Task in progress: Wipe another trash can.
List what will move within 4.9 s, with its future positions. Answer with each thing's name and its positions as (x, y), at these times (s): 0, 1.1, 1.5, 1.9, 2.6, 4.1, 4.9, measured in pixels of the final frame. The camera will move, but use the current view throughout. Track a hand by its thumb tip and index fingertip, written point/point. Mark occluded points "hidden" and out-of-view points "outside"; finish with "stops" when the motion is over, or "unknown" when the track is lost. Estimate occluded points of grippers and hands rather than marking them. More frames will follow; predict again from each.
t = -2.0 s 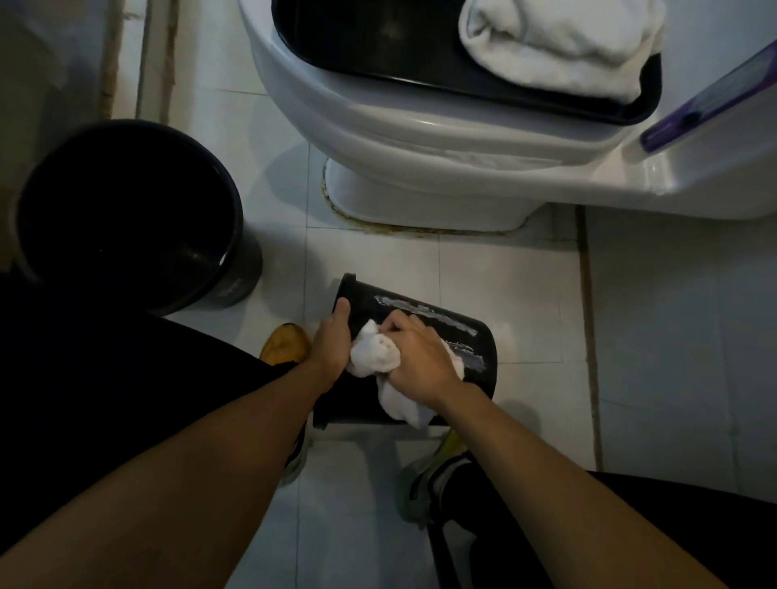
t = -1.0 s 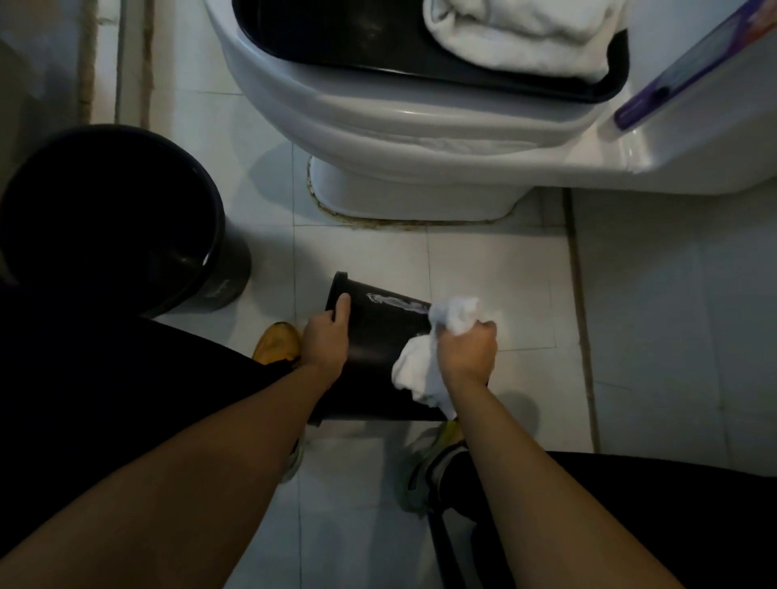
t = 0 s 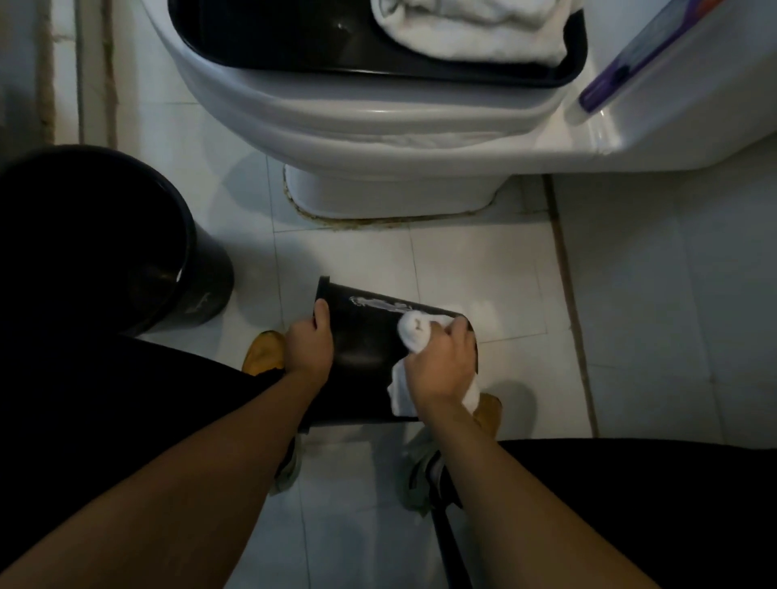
black trash can with deer logo: (385, 359) (387, 359) (388, 368) (388, 372) (395, 369) (387, 346) (387, 342)
white cleaning cloth: (420, 362) (438, 396) (453, 364) (439, 363) (475, 348) (396, 352) (392, 373)
left hand: (319, 297)/(332, 336) (322, 292)/(333, 331) (314, 306)/(329, 344) (314, 313)/(328, 348) (332, 310)/(346, 317) (327, 309)/(333, 320) (340, 283)/(339, 303)
right hand: (416, 353)/(426, 332) (445, 374)/(463, 363) (460, 344)/(477, 339) (446, 347)/(465, 335) (478, 316)/(500, 317) (344, 382)/(366, 301) (382, 403)/(374, 347)

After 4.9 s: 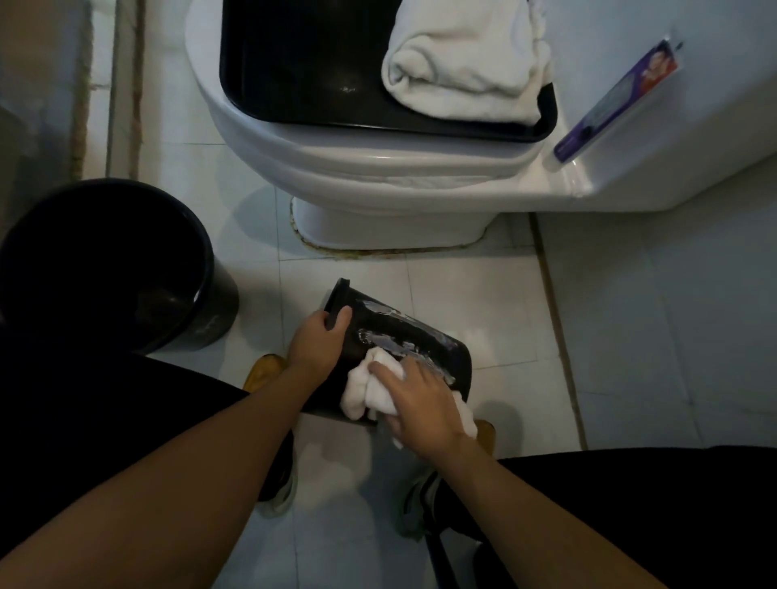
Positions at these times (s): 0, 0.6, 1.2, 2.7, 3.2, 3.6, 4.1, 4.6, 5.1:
black trash can with deer logo: (386, 362) (389, 375) (390, 373) (388, 368) (389, 368) (389, 366) (390, 371) (396, 392) (408, 370)
white cleaning cloth: (391, 391) (364, 389) (389, 378) (396, 397) (424, 402) (397, 386) (386, 392) (466, 400) (447, 391)
left hand: (344, 306)/(342, 325) (332, 329)/(342, 355) (328, 322)/(341, 343) (326, 315)/(336, 334) (327, 315)/(340, 337) (324, 312)/(337, 338) (326, 320)/(336, 342) (342, 321)/(343, 342) (352, 334)/(364, 335)
right hand: (381, 420)/(375, 367) (352, 381)/(369, 347) (399, 359)/(418, 351) (404, 357)/(409, 353) (440, 362)/(447, 365) (403, 349)/(411, 348) (385, 350)/(396, 344) (474, 359)/(485, 359) (452, 352)/(460, 348)

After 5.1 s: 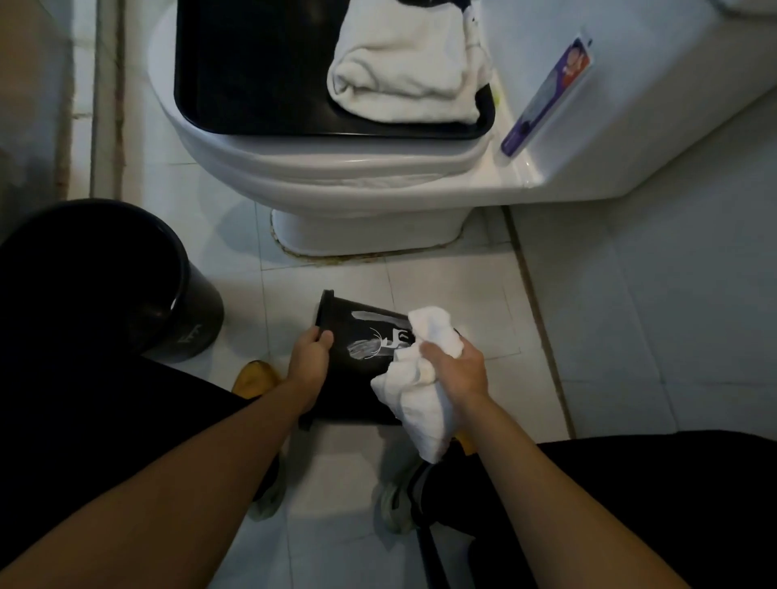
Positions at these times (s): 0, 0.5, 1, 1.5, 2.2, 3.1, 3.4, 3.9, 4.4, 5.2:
white cleaning cloth: (420, 381) (335, 389) (352, 379) (354, 369) (394, 376) (435, 382) (398, 382) (393, 383) (382, 389) (395, 391)
left hand: (326, 333)/(339, 334) (324, 320)/(338, 344) (317, 318)/(331, 344) (317, 312)/(333, 334) (316, 307)/(329, 327) (319, 308)/(331, 330) (317, 306)/(329, 328) (316, 312)/(327, 335) (316, 310)/(328, 333) (321, 308)/(333, 329)
right hand: (422, 344)/(432, 340) (331, 362)/(343, 350) (355, 351)/(370, 339) (353, 351)/(364, 332) (404, 343)/(417, 344) (447, 349)/(454, 353) (404, 355)/(412, 348) (399, 355)/(408, 348) (384, 358)/(403, 349) (425, 356)/(417, 369)

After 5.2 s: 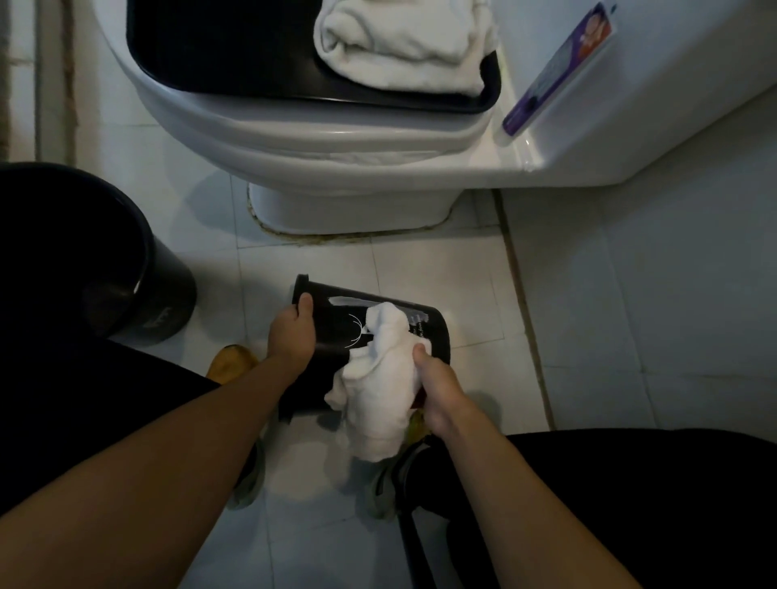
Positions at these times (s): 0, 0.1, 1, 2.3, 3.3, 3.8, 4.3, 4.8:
black trash can with deer logo: (364, 352) (364, 353) (363, 370) (360, 374) stops
white cleaning cloth: (380, 381) (392, 369) (395, 339) (353, 340) (354, 351) (366, 364) (399, 369) (420, 365)
left hand: (303, 293)/(315, 316) (303, 293)/(315, 316) (306, 312)/(311, 323) (282, 322)/(301, 340) (282, 323)/(297, 344) (282, 326)/(301, 349) (283, 331)/(300, 352) (299, 324)/(297, 342)
right hand: (412, 345)/(403, 358) (418, 329)/(411, 349) (361, 359)/(415, 335) (343, 335)/(360, 314) (346, 352)/(357, 333) (356, 373)/(372, 349) (391, 360)/(409, 343) (411, 358)/(430, 343)

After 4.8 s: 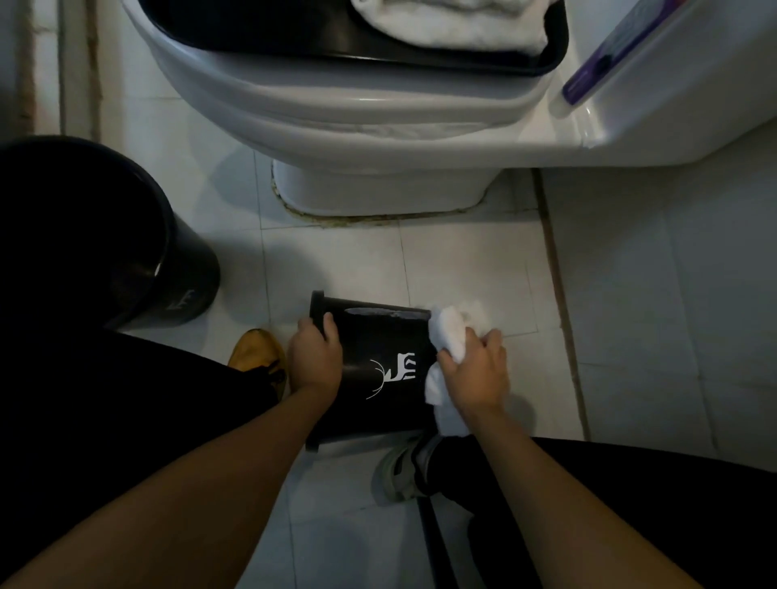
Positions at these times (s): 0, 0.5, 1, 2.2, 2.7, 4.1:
black trash can with deer logo: (388, 370) (388, 367) (392, 354) (377, 359) stops
white cleaning cloth: (450, 359) (460, 360) (516, 346) (445, 352) (367, 344) (361, 341)
left hand: (323, 312)/(321, 330) (319, 308)/(322, 327) (324, 304)/(331, 318) (307, 302)/(319, 331) (303, 303)/(316, 328) (303, 309)/(318, 333)
right hand: (441, 351)/(462, 336) (458, 338)/(478, 330) (519, 320)/(532, 321) (438, 339)/(465, 340) (345, 348)/(369, 329) (340, 355)/(360, 338)

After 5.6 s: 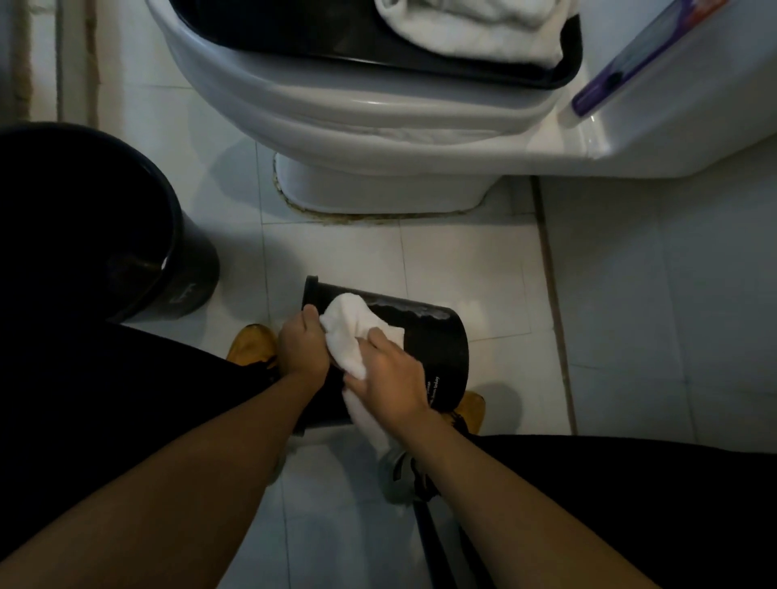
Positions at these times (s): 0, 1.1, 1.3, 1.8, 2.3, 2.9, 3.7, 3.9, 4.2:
black trash can with deer logo: (384, 356) (388, 397) (386, 400) (396, 373) (385, 339) (383, 333) (375, 314) stops
white cleaning cloth: (357, 346) (509, 367) (518, 356) (527, 307) (519, 310) (392, 317) (372, 284) (351, 288) (366, 266)
left hand: (306, 308)/(321, 331) (322, 342)/(315, 353) (321, 357)/(326, 362) (337, 326)/(348, 331) (317, 329)/(330, 314) (314, 310)/(323, 306) (307, 275)/(322, 297) (307, 274)/(320, 296) (304, 271)/(318, 292)
right hand: (343, 375)/(355, 350) (515, 353)/(523, 344) (524, 334)/(530, 325) (535, 289)/(544, 278) (542, 304)/(550, 292) (404, 344)/(444, 305) (351, 303)/(364, 278) (336, 334)/(339, 291) (347, 264)/(368, 253)

